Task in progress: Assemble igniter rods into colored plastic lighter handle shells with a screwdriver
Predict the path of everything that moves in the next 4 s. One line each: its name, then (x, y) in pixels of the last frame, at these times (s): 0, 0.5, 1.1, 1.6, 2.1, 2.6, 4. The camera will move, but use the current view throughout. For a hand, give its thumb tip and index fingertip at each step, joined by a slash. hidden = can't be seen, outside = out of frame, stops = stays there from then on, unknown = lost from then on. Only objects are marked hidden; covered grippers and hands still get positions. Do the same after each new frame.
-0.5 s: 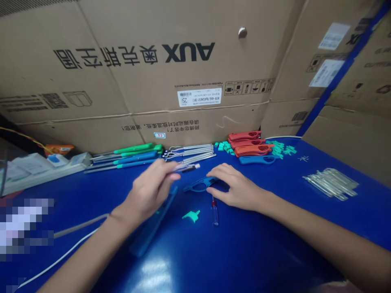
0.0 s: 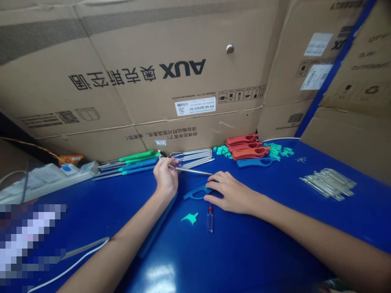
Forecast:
metal igniter rod with wires: (192, 171) (190, 180) (189, 167) (194, 166) stops
blue handle shell half: (201, 191) (201, 191) (201, 191) (201, 186) (202, 177) (198, 177) (194, 193)
blue handle shell half: (156, 229) (156, 229) (156, 229) (154, 228) (162, 195) (178, 193) (191, 199)
left hand: (173, 156)/(171, 163) (180, 183)/(179, 179) (170, 186)/(168, 180) (174, 205)/(165, 199) (170, 181)/(171, 188) (173, 178)/(173, 178) (187, 201)/(187, 187)
right hand: (205, 199)/(205, 192) (204, 175)/(200, 178) (201, 165)/(199, 165) (206, 186)/(203, 181) (210, 180)/(204, 178) (198, 189)/(196, 180) (194, 213)/(191, 193)

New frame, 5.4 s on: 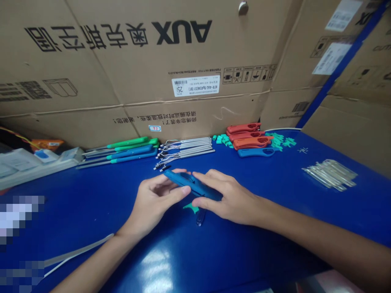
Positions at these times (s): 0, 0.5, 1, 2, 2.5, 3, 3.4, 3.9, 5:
blue handle shell half: (195, 181) (188, 174) (188, 175) (186, 174) (186, 174) (187, 175) (187, 178) (198, 179) (244, 183)
blue handle shell half: (193, 188) (188, 181) (187, 181) (186, 183) (186, 183) (185, 182) (187, 185) (197, 187) (245, 190)
left hand: (188, 188)/(186, 174) (179, 175)/(179, 169) (179, 180)/(179, 169) (177, 180)/(177, 169) (177, 181)/(176, 170) (177, 177)/(174, 166) (174, 175)/(173, 170) (183, 185)/(181, 163) (191, 198)/(195, 200)
right hand: (194, 206)/(189, 175) (202, 189)/(194, 179) (204, 189)/(194, 178) (200, 193)/(195, 176) (198, 194)/(193, 176) (200, 194)/(191, 179) (204, 191)/(195, 184) (209, 186)/(204, 181) (253, 173)/(257, 177)

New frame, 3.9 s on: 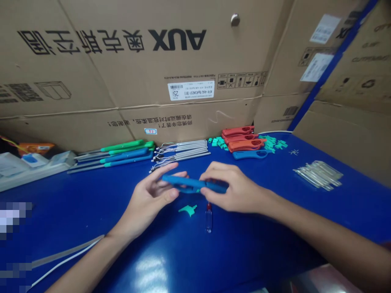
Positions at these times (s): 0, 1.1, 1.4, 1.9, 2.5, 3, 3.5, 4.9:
blue handle shell half: (194, 182) (242, 186) (242, 182) (248, 172) (242, 153) (251, 151) stops
blue handle shell half: (193, 190) (242, 192) (243, 193) (246, 176) (242, 157) (246, 156) (252, 155) (252, 155)
green plastic trigger: (188, 210) (188, 210) (188, 210) (188, 210) (188, 210) (187, 211) (182, 187) hidden
green long-neck lighter: (123, 150) (123, 150) (123, 150) (123, 150) (123, 150) (123, 150) (123, 150) (135, 145)
left hand: (179, 188)/(177, 166) (188, 201)/(191, 203) (185, 199)/(187, 201) (186, 201)/(188, 205) (187, 205)/(189, 205) (180, 207)/(183, 210) (176, 191)/(177, 193) (125, 145)/(128, 143)
right hand: (205, 188)/(200, 184) (247, 175)/(252, 179) (244, 188)/(234, 175) (250, 180)/(244, 176) (251, 155)/(240, 155) (232, 164)/(225, 162) (198, 198)/(198, 191) (276, 134)/(272, 134)

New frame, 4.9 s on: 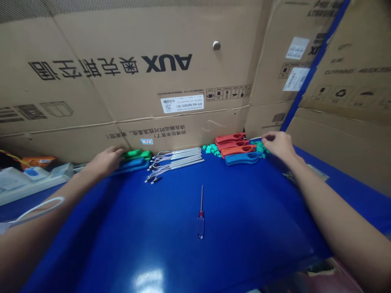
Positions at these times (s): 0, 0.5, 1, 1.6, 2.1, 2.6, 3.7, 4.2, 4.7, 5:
red-handled screwdriver: (201, 217) (201, 217) (201, 217) (210, 210) (208, 207) (208, 171) (200, 185) (198, 187) (195, 188) (202, 182)
green long-neck lighter: (131, 155) (160, 172) (167, 185) (129, 155) (127, 158) stops
blue long-neck lighter: (133, 164) (133, 164) (133, 164) (133, 164) (129, 165) (190, 205) (186, 211) (186, 211) (188, 210) (193, 213)
left hand: (122, 156)/(124, 153) (157, 178)/(161, 168) (162, 187)/(174, 177) (131, 152)/(128, 146) (124, 163)/(128, 162) (187, 215)/(190, 205) (186, 221)/(190, 209) (186, 221)/(190, 207) (192, 220)/(195, 207) (207, 206)/(206, 198)
right hand: (264, 140)/(261, 140) (204, 184)/(211, 185) (209, 204)/(206, 201) (210, 201)/(208, 206) (214, 211)/(210, 208) (205, 181)/(213, 174) (201, 191)/(199, 193) (195, 202)/(199, 191) (198, 199)/(193, 186) (202, 196)/(199, 190)

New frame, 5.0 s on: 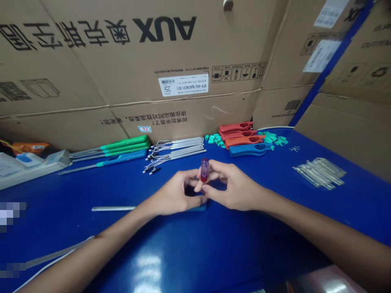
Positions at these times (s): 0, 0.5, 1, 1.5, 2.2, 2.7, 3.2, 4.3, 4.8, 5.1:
red-handled screwdriver: (204, 175) (198, 177) (202, 177) (200, 183) (201, 179) (196, 183) (202, 183) (203, 169) (207, 158) (209, 189)
blue long-neck lighter: (193, 208) (187, 209) (185, 211) (185, 211) (187, 211) (185, 211) (195, 205) (194, 203) (113, 226) (198, 209)
left hand: (209, 201)/(208, 192) (209, 202)/(200, 199) (205, 204)/(202, 205) (204, 204)/(202, 204) (203, 204)/(202, 203) (207, 209)/(205, 198) (205, 213)/(204, 201) (206, 208)/(201, 201) (205, 199)/(202, 201) (203, 190)/(202, 195)
right hand: (204, 190)/(200, 183) (193, 195)/(200, 184) (194, 200)/(199, 186) (198, 193)/(197, 198) (199, 190)/(199, 195) (194, 199)/(195, 180) (191, 202)/(195, 191) (201, 186)/(199, 172) (209, 173)/(209, 162) (214, 176)/(213, 171)

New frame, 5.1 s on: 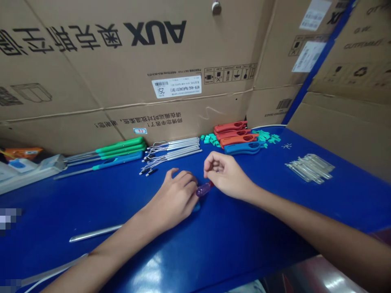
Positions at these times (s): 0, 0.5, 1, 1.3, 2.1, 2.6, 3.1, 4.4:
red-handled screwdriver: (205, 188) (208, 207) (287, 146) (290, 151) (226, 193) stops
blue long-neck lighter: (194, 207) (184, 207) (170, 210) (182, 208) (188, 201) (246, 190) (291, 183) (206, 206)
left hand: (198, 188)/(198, 193) (196, 173)/(194, 185) (147, 218)/(153, 204) (158, 211)/(165, 203) (169, 207)/(167, 210) unknown
right hand: (208, 175)/(207, 170) (195, 187)/(198, 188) (282, 139)/(282, 142) (292, 144)/(290, 145) (208, 223)/(198, 187) unknown

